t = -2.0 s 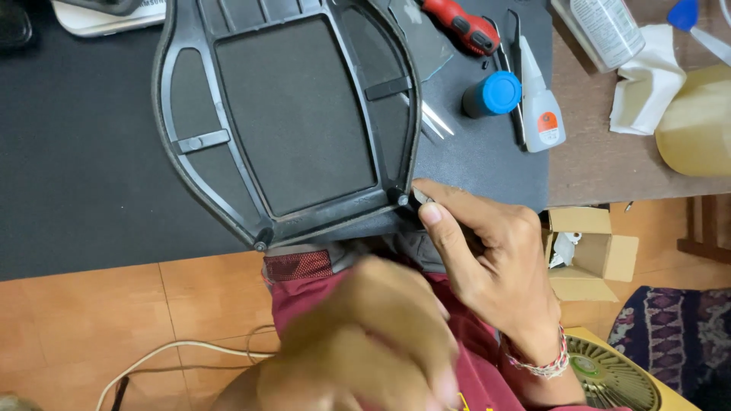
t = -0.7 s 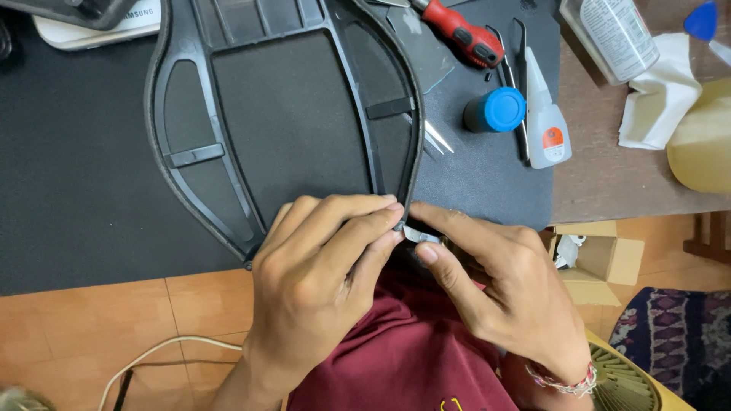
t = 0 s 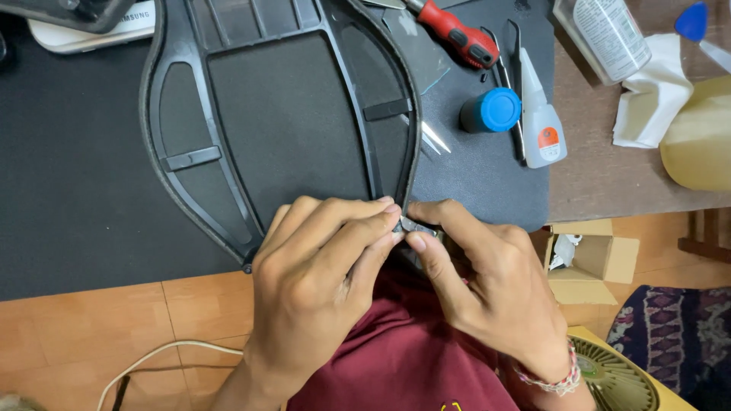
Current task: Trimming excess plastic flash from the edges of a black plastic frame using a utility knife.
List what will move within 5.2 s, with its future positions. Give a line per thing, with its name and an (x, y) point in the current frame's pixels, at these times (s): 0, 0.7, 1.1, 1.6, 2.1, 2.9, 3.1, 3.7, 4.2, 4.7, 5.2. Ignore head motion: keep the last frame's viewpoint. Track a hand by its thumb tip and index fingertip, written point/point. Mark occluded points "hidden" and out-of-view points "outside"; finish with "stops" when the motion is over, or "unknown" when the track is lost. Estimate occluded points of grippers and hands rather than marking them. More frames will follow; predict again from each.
black plastic frame: (283, 108) (271, 110) (270, 107) (269, 108) (266, 112) (269, 109) (273, 108) (270, 109) (269, 109) (265, 115) (299, 132)
metal utility knife: (432, 233) (432, 243) (434, 233) (433, 240) (431, 241) (428, 231) (433, 234) (427, 231) (430, 238) (421, 231) (449, 296)
left hand: (394, 223)/(396, 215) (392, 220)/(396, 218) (394, 227)/(396, 219) (392, 225)/(397, 219) (390, 229)/(393, 217) (400, 222)/(399, 217) (399, 226)/(400, 217) (400, 225)/(399, 219) (397, 225)/(398, 217) (399, 224)/(399, 220) (402, 279)/(404, 275)
right hand: (412, 239)/(407, 218) (417, 249)/(409, 221) (421, 242)/(412, 218) (415, 246)/(409, 223) (416, 244)/(408, 224) (414, 229)/(414, 219) (420, 239)/(415, 222) (419, 228)/(418, 226) (414, 241)/(414, 225) (417, 231)/(419, 238) (431, 303)/(431, 278)

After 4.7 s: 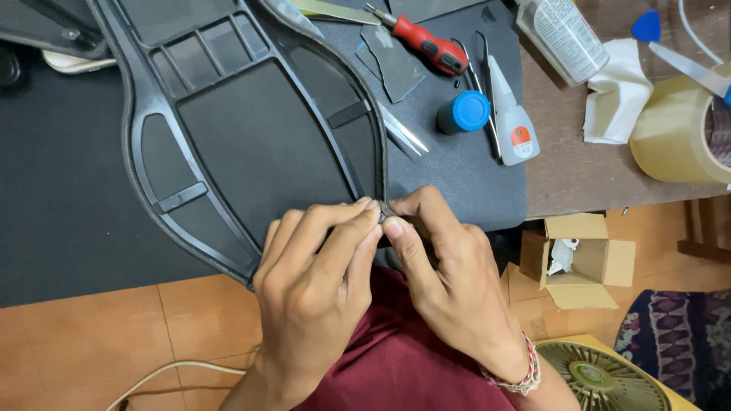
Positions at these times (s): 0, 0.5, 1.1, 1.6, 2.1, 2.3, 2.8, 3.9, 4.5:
black plastic frame: (251, 121) (277, 137) (323, 170) (332, 167) (317, 143) (315, 147) (315, 147) (319, 155) (318, 155)
metal utility knife: (400, 224) (424, 281) (457, 327) (469, 319) (444, 258) (445, 260) (439, 257) (441, 254) (439, 248)
left hand: (375, 215)/(375, 211) (375, 261)/(377, 257) (403, 327)/(415, 316) (416, 308)/(426, 300) (409, 248)/(409, 241) (417, 246)/(417, 242) (417, 239)/(421, 245) (419, 242)/(425, 245) (421, 240)/(427, 237)
right hand: (395, 223)/(399, 231) (408, 288)/(409, 266) (441, 342)/(452, 310) (448, 332)/(457, 308) (436, 270)/(438, 250) (445, 271)/(439, 247) (445, 269)/(438, 239) (444, 268)/(439, 231) (439, 260)/(441, 211)

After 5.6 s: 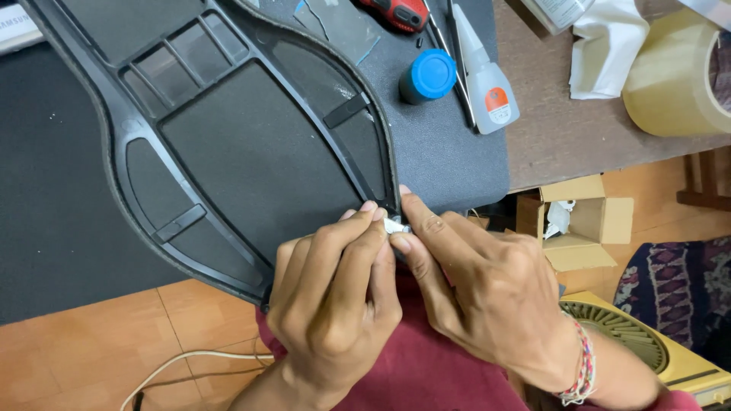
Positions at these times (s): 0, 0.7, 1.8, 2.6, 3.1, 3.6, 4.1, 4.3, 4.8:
black plastic frame: (240, 135) (244, 131) (249, 122) (253, 118) (263, 186) (236, 237) (223, 237) (224, 239) (240, 229)
metal utility knife: (403, 229) (405, 225) (417, 231) (419, 235) (443, 305) (451, 370) outside (503, 410) (480, 370)
left hand: (378, 225)/(386, 229) (383, 225)/(387, 222) (382, 217)/(386, 227) (383, 221)/(386, 222) (388, 308)/(388, 306) (379, 390)/(377, 378) (372, 397)/(364, 389) (374, 394)/(366, 392) (383, 381)/(382, 376)
right hand: (407, 245)/(403, 193) (405, 239)/(404, 187) (416, 248)/(402, 190) (419, 248)/(401, 194) (441, 320)/(413, 264) (449, 388)/(421, 310) outside/(459, 354) outside/(447, 324) (438, 367)/(448, 270)

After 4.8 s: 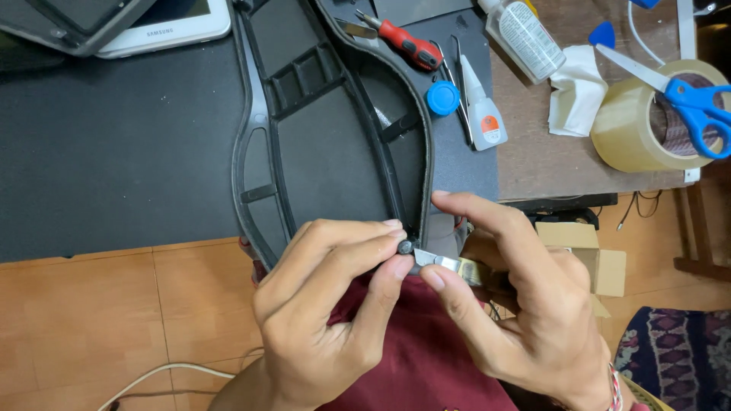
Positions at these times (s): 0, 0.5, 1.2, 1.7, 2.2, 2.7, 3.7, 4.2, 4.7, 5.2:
black plastic frame: (327, 135) (313, 121) (311, 109) (309, 111) (310, 112) (312, 109) stops
metal utility knife: (464, 269) (446, 227) (425, 214) (418, 206) (419, 206) (436, 201) (440, 218) (444, 212) (428, 197) (433, 215)
left hand: (399, 249)/(398, 248) (403, 205)/(405, 202) (404, 197)/(405, 198) (398, 196)/(399, 198) (402, 192)/(402, 197) stops
right hand: (434, 272)/(447, 197) (424, 225)/(422, 192) (419, 223)/(422, 181) (413, 218)/(414, 173) (417, 216)/(416, 179) (431, 204)/(416, 185) (417, 219)/(413, 194) (426, 213)/(415, 185) (424, 201)/(419, 182) (420, 223)/(417, 185)

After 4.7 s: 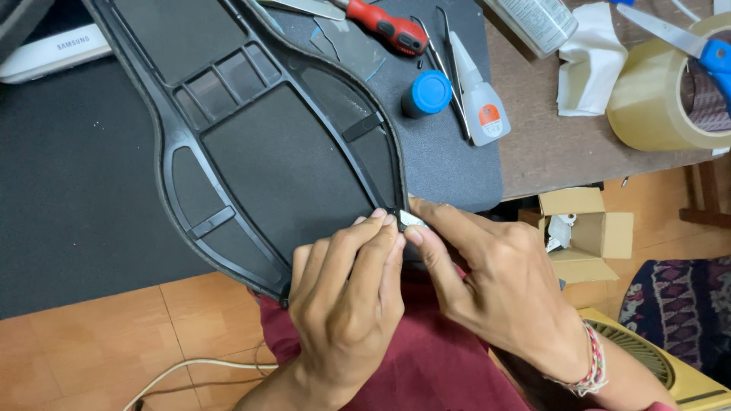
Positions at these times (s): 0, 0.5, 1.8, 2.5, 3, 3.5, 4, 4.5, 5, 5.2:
black plastic frame: (272, 139) (273, 140) (283, 138) (287, 140) (266, 136) (272, 131) (304, 122) (308, 125) (272, 122) (264, 127)
metal utility knife: (420, 225) (429, 243) (450, 237) (472, 238) (472, 236) (499, 299) (511, 288) (533, 227) (487, 211) (468, 215)
left hand: (398, 227)/(392, 229) (393, 225)/(391, 228) (377, 243)/(394, 226) (395, 263)/(381, 252) (404, 262)/(366, 262) (427, 251)/(459, 245) (498, 248)/(544, 243) (468, 197)/(439, 217) (419, 227)/(399, 186) (422, 233)/(389, 177)
right hand: (416, 233)/(409, 206) (414, 255)/(408, 207) (448, 245)/(424, 231) (446, 262)/(436, 205) (446, 253)/(431, 201) (474, 331)/(432, 237) (507, 291)/(502, 290) (514, 241)/(489, 200) (475, 225)/(446, 160) (446, 233)/(434, 201)

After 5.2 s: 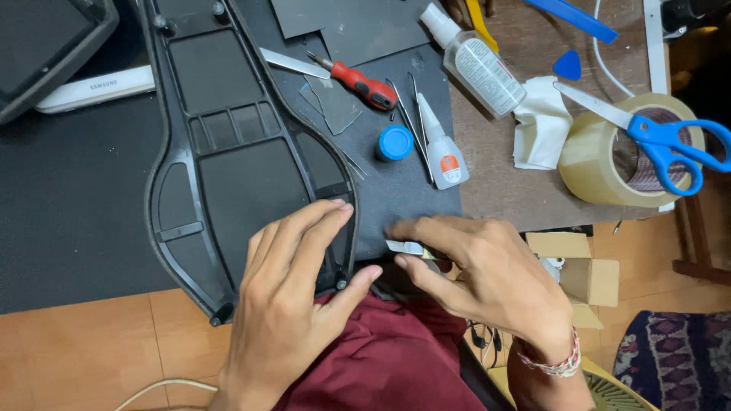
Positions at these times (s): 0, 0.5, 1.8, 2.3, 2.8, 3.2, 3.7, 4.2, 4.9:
black plastic frame: (246, 166) (241, 168) (250, 181) (237, 182) (239, 182) (239, 182) (232, 187) stops
metal utility knife: (420, 250) (424, 247) (375, 269) (355, 268) (356, 266) (353, 266) (347, 265) (350, 258) (353, 271)
left hand: (375, 263)/(347, 213) (354, 280)/(339, 245) (343, 249)/(345, 255) (319, 246)/(327, 251) (330, 243)/(337, 251) (327, 244)/(334, 252) (319, 254)/(328, 257) (329, 253)/(330, 256) (322, 251)/(330, 256)
right hand: (400, 265)/(392, 236) (392, 262)/(414, 250) (379, 280)/(367, 235) (358, 278)/(356, 237) (360, 279)/(357, 233) (355, 278)/(355, 233) (348, 277)/(351, 240) (353, 270)/(354, 238) (357, 284)/(353, 240)

